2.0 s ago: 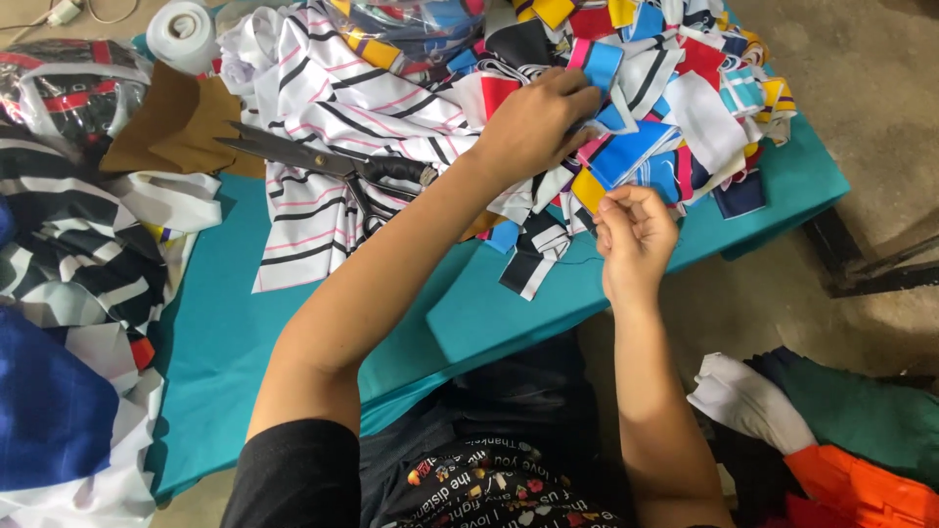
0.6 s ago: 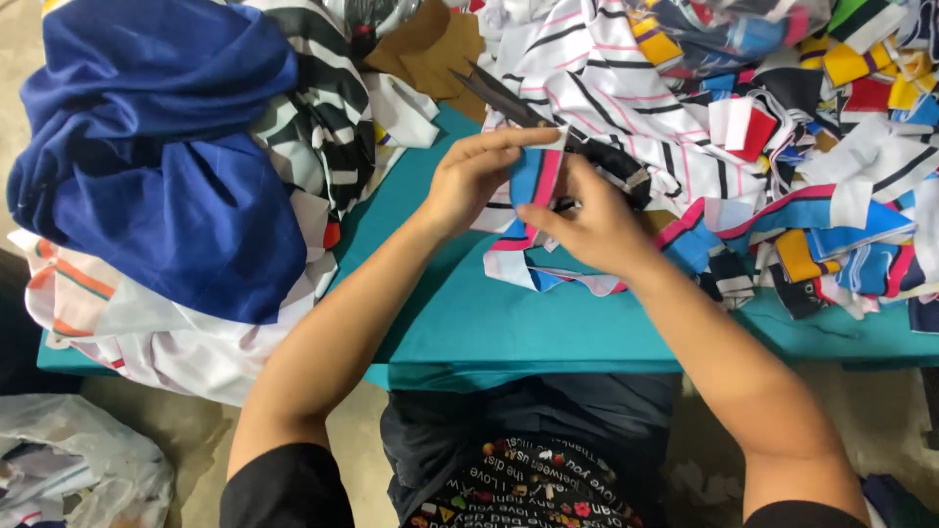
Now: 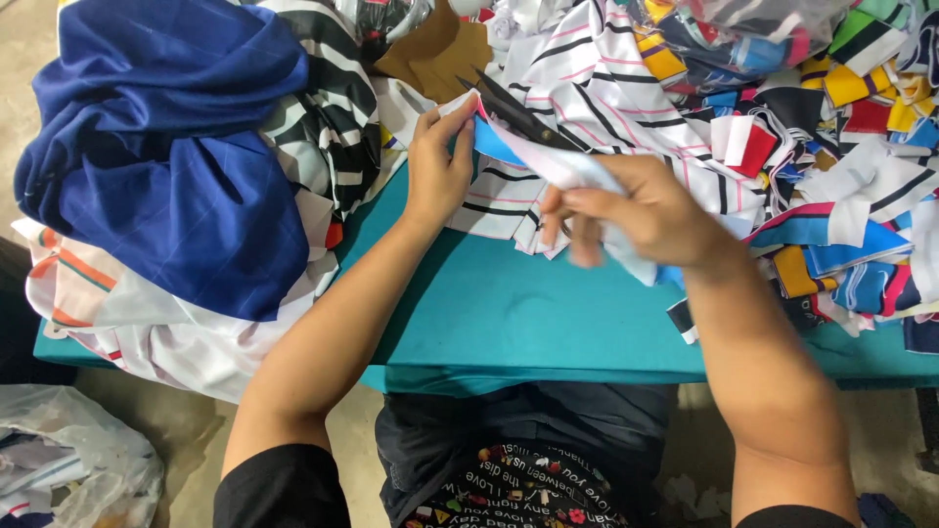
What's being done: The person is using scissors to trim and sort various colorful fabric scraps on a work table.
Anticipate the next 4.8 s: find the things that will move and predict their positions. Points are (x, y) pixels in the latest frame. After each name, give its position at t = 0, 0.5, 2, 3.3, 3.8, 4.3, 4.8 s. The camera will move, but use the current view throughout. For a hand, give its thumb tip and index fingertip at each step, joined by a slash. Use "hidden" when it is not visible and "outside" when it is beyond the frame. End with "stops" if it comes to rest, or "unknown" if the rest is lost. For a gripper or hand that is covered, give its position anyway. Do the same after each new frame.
long blue, pink and white fabric strip: (584, 179) (593, 228) (571, 184) (579, 149) (560, 232) (561, 240) (544, 215)
left hand: (466, 124)/(473, 93) (539, 218)/(565, 146) (504, 144)/(511, 137) (443, 117)/(448, 91) (516, 159)/(504, 128) (550, 184)/(543, 156) (457, 126)/(453, 96)
right hand: (569, 196)/(548, 209) (577, 172)/(551, 196) (586, 126)/(576, 128) (626, 180)/(608, 117) (549, 166)/(520, 179) (540, 176)/(544, 206) (535, 188)/(531, 189)

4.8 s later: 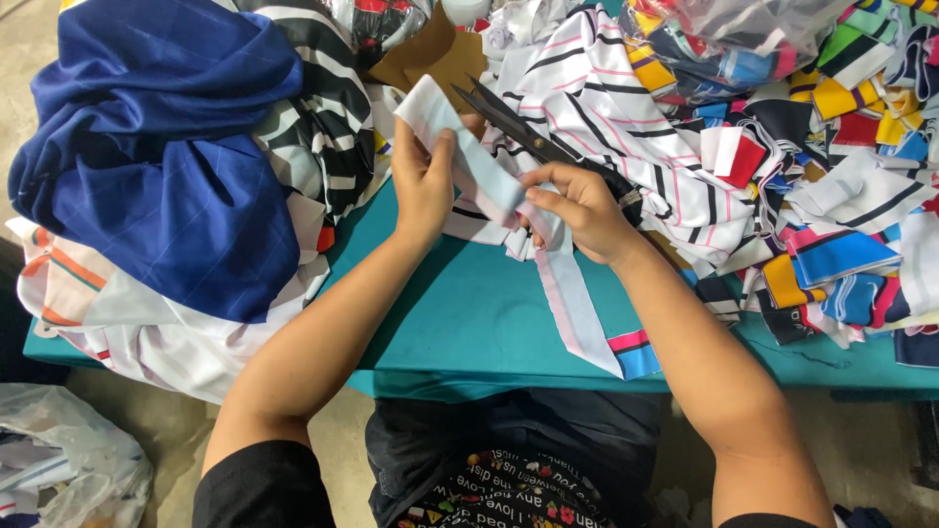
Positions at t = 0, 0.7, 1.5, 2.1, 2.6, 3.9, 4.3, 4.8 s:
long blue, pink and white fabric strip: (536, 223) (558, 241) (546, 228) (548, 229) (550, 227) (534, 211) (562, 220) (558, 219)
left hand: (450, 133)/(446, 104) (549, 236)/(553, 230) (526, 168)/(529, 197) (506, 152)/(499, 200) (521, 168)/(531, 183) (462, 127)/(448, 145) (525, 215)/(540, 178) (521, 194)/(527, 180)
right hand: (527, 196)/(523, 197) (562, 172)/(551, 178) (535, 193)/(522, 179) (536, 196)/(513, 189) (539, 196)/(521, 193) (530, 205)/(514, 171) (546, 184)/(531, 151) (541, 190)/(525, 155)

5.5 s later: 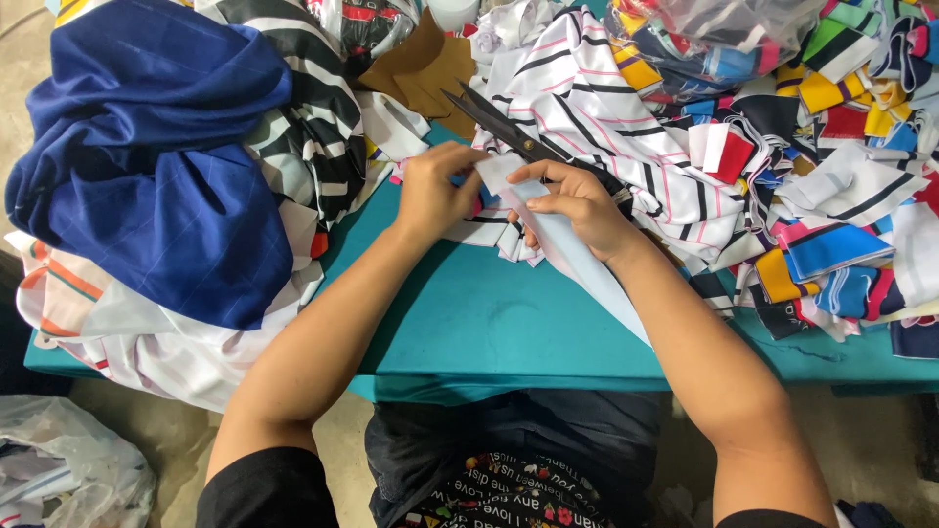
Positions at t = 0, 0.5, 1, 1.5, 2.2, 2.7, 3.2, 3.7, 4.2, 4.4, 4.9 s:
long blue, pink and white fabric strip: (543, 220) (488, 173) (498, 227) (500, 229) (509, 212) (482, 210) (485, 204) (487, 203) (463, 169) (465, 151) (506, 146)
left hand: (481, 167)/(489, 159) (436, 134)/(448, 128) (468, 189)/(476, 180) (477, 242)/(497, 212) (489, 168)/(509, 158) (441, 150)/(471, 127) (458, 158)/(482, 140) (465, 164)/(488, 148) (414, 133)/(433, 113) (410, 131)/(429, 112) (430, 131)/(445, 120)
right hand: (526, 204)/(508, 182) (520, 225)/(499, 210) (635, 287)/(640, 253) (734, 239)/(768, 193) (616, 167)/(629, 181) (520, 210)/(534, 193) (562, 192)/(572, 224) (582, 194)/(546, 158) (528, 226)/(526, 224) (554, 187)/(548, 174) (620, 131)/(631, 126)

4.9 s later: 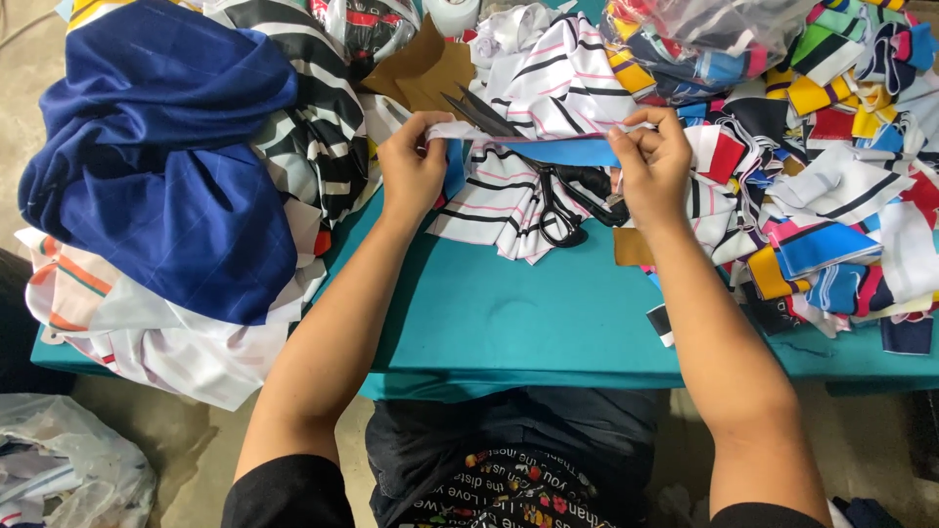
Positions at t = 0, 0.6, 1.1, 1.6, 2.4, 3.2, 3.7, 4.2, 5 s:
long blue, pink and white fabric strip: (506, 147) (484, 165) (488, 165) (565, 176) (513, 174) (538, 183) (531, 193) (531, 194) (540, 189)
left hand: (433, 133)/(447, 122) (423, 134)/(441, 114) (429, 134)/(439, 106) (487, 153)/(486, 138) (499, 195)/(493, 187) (497, 156)/(500, 152) (512, 165)/(512, 177) (500, 166)/(509, 158) (517, 181)/(525, 172)
right hand: (616, 132)/(627, 128) (597, 163)/(586, 145) (592, 159)/(580, 159) (742, 117)/(735, 102) (563, 136)/(555, 143) (665, 133)/(651, 132) (532, 183)/(525, 172) (532, 175)/(532, 169) (543, 158)/(547, 169)

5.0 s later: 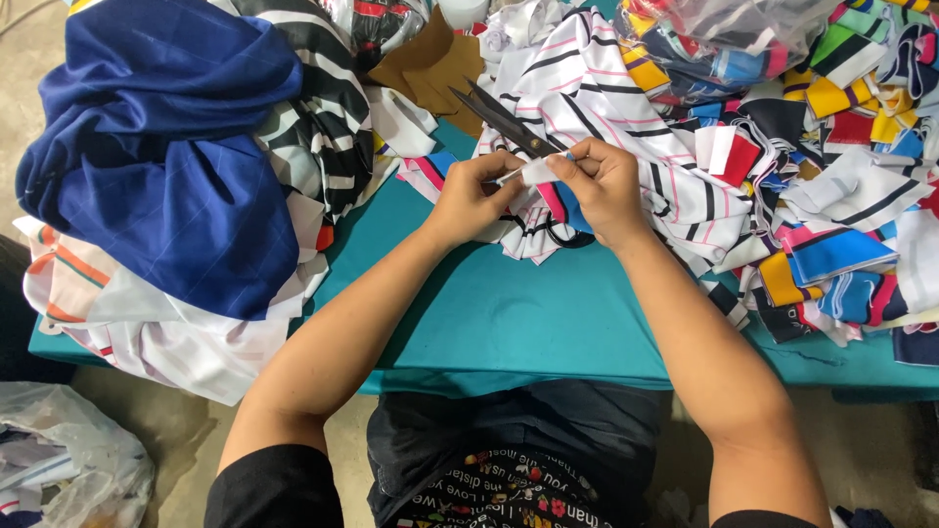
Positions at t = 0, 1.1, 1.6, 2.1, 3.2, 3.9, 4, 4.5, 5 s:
left hand: (522, 180)/(532, 170) (519, 168)/(540, 167) (533, 178)/(543, 166) (533, 171)/(539, 158) (529, 167)/(537, 169) (516, 161)/(522, 163) (518, 164)/(524, 166) (512, 158)/(521, 168) (511, 167)/(522, 166)
right hand: (550, 156)/(554, 167) (542, 165)/(547, 148) (546, 156)/(554, 152) (549, 153)/(556, 151) (553, 148)/(560, 150) (527, 172)/(542, 149) (528, 174)/(537, 159) (541, 160)/(541, 164) (527, 176)/(535, 165)

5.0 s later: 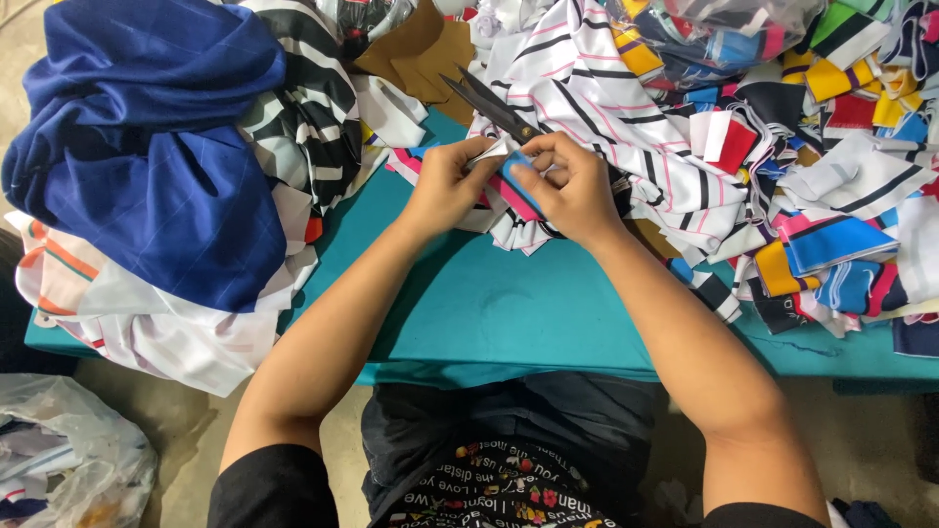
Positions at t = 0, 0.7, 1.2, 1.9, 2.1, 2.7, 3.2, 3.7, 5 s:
long blue, pink and white fabric strip: (516, 179) (426, 193) (400, 272) (480, 268) (477, 262) (482, 251) (525, 228) (573, 249) (574, 263)
left hand: (499, 156)/(510, 154) (276, 81)/(288, 109) (379, 165)/(382, 184) (388, 152)/(401, 155) (373, 143)/(388, 150) (294, 120)/(311, 140) (338, 163)/(348, 176) (408, 230)/(400, 241) (405, 267)/(392, 261)
right hand: (517, 165)/(524, 154) (557, 254)/(554, 260) (550, 299)/(549, 244) (565, 351)/(575, 361) (577, 344)/(597, 374) (643, 367)/(645, 377) (713, 260)/(713, 272) (742, 236)/(745, 226) (745, 222)/(748, 222)

